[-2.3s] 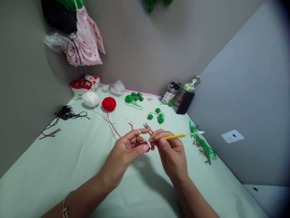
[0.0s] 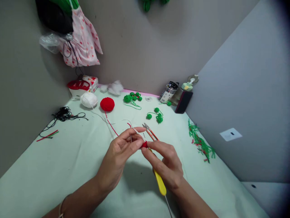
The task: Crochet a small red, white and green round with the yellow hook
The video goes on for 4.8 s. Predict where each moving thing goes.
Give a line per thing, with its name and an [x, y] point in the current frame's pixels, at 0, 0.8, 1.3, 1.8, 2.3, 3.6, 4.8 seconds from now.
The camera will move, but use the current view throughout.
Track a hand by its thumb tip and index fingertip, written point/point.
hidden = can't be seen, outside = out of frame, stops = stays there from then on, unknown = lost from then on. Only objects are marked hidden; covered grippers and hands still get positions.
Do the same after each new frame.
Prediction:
yellow crochet hook: [160, 182] [159, 183] [162, 185] [161, 183] [171, 176] [171, 139] [177, 149]
left hand: [144, 138]/[146, 131] [149, 143]/[148, 130] [153, 149]/[150, 129] [151, 145]/[145, 126] [148, 142]/[148, 129] [149, 141]/[148, 131] [145, 140]/[146, 129]
right hand: [147, 155]/[139, 150] [149, 154]/[142, 152] [151, 155]/[143, 153] [149, 153]/[141, 151] [151, 153]/[143, 151] [158, 137]/[152, 138] [159, 144]/[149, 143]

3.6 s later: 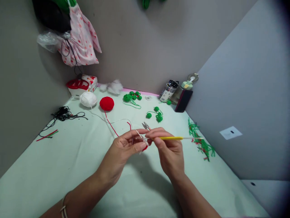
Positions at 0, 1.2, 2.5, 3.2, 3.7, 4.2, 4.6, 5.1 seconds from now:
yellow crochet hook: [170, 138] [176, 148] [166, 157] [168, 133] [170, 140] [165, 148] [155, 166] [144, 148]
small red and white crochet round: [145, 145] [141, 144] [141, 141] [143, 140] [143, 140] [143, 141] [140, 139] [136, 138]
left hand: [148, 140]/[148, 130] [144, 139]/[145, 128] [147, 138]/[145, 127] [144, 138]/[142, 128] [146, 136]/[141, 126] [147, 136]/[141, 126] [146, 135]/[144, 129] [141, 130]/[137, 126]
right hand: [157, 136]/[151, 137] [158, 143]/[149, 142] [148, 143]/[141, 140] [154, 133]/[148, 133] [153, 136]/[146, 136] [149, 142]/[143, 139] [148, 149]/[141, 140] [148, 137]/[144, 128]

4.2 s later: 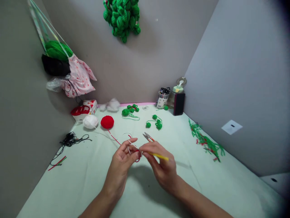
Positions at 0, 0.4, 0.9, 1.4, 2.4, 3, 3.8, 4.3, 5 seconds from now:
yellow crochet hook: [159, 156] [151, 176] [142, 160] [139, 163] [129, 171] [131, 173] [136, 177] [139, 174] [140, 162]
small red and white crochet round: [140, 154] [135, 152] [134, 151] [132, 154] [127, 152] [129, 154] [131, 156] [131, 158] [130, 152]
orange thread snips: [150, 139] [150, 139] [150, 139] [148, 137] [137, 153] [137, 154] [137, 156] [137, 156] [147, 139]
left hand: [142, 148]/[138, 139] [140, 147]/[140, 142] [137, 143]/[134, 139] [134, 146]/[131, 142] [128, 146]/[124, 145] [131, 148]/[127, 146] [132, 152]/[129, 151] [132, 150]/[128, 152] [132, 144]/[128, 144]
right hand: [145, 153]/[138, 152] [144, 161]/[134, 153] [145, 148]/[139, 141] [143, 143]/[141, 146] [140, 152]/[136, 162] [139, 153]/[137, 164] [140, 152]/[137, 166] [140, 151]/[138, 166] [142, 145]/[144, 129]

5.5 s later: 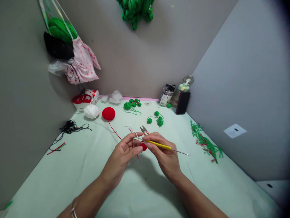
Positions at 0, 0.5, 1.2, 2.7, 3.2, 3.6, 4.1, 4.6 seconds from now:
yellow crochet hook: [161, 146] [160, 147] [172, 139] [205, 195] [200, 191] [208, 214] [207, 200] [198, 197]
small red and white crochet round: [143, 147] [140, 146] [150, 154] [153, 183] [152, 184] [152, 183] [148, 181] [150, 181]
left hand: [145, 144]/[143, 134] [145, 144]/[136, 127] [150, 148]/[148, 134] [153, 175]/[150, 159] [152, 175]/[149, 157] [154, 177]/[145, 157] [154, 179]/[150, 157] [156, 176]/[154, 160]
right hand: [145, 142]/[142, 140] [143, 144]/[141, 142] [160, 142]/[153, 144] [177, 184]/[166, 189] [173, 183]/[165, 190] [170, 192]/[161, 197] [174, 185]/[165, 187] [166, 182]/[160, 181]

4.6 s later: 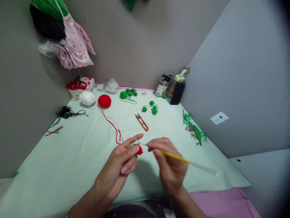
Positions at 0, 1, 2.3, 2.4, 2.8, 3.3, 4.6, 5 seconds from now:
yellow crochet hook: [175, 157] [180, 173] [178, 146] [171, 149] [174, 142] [165, 177] [170, 169] [170, 149]
right hand: [153, 150]/[146, 147] [156, 158]/[147, 158] [159, 145]/[151, 147] [155, 145]/[149, 147] [160, 143]/[153, 147] [151, 155]/[142, 152] [151, 155]/[142, 151] [156, 147]/[147, 148]

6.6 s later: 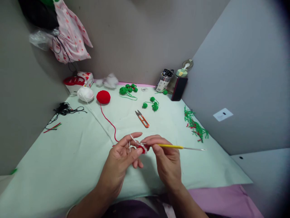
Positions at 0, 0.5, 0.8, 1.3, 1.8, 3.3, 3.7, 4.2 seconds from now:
yellow crochet hook: [171, 147] [175, 145] [152, 180] [157, 173] [169, 147] [176, 152] [170, 161] [170, 149]
left hand: [146, 145]/[143, 135] [143, 143]/[140, 133] [144, 145]/[141, 133] [145, 144]/[142, 133] [145, 145]/[142, 133] [144, 143]/[141, 135] [147, 147]/[136, 127] [148, 147]/[141, 131]
right hand: [154, 143]/[147, 145] [157, 144]/[150, 146] [145, 155]/[136, 151] [145, 151]/[140, 145] [149, 144]/[144, 143] [156, 146]/[149, 146] [151, 150]/[145, 147] [152, 143]/[148, 143]

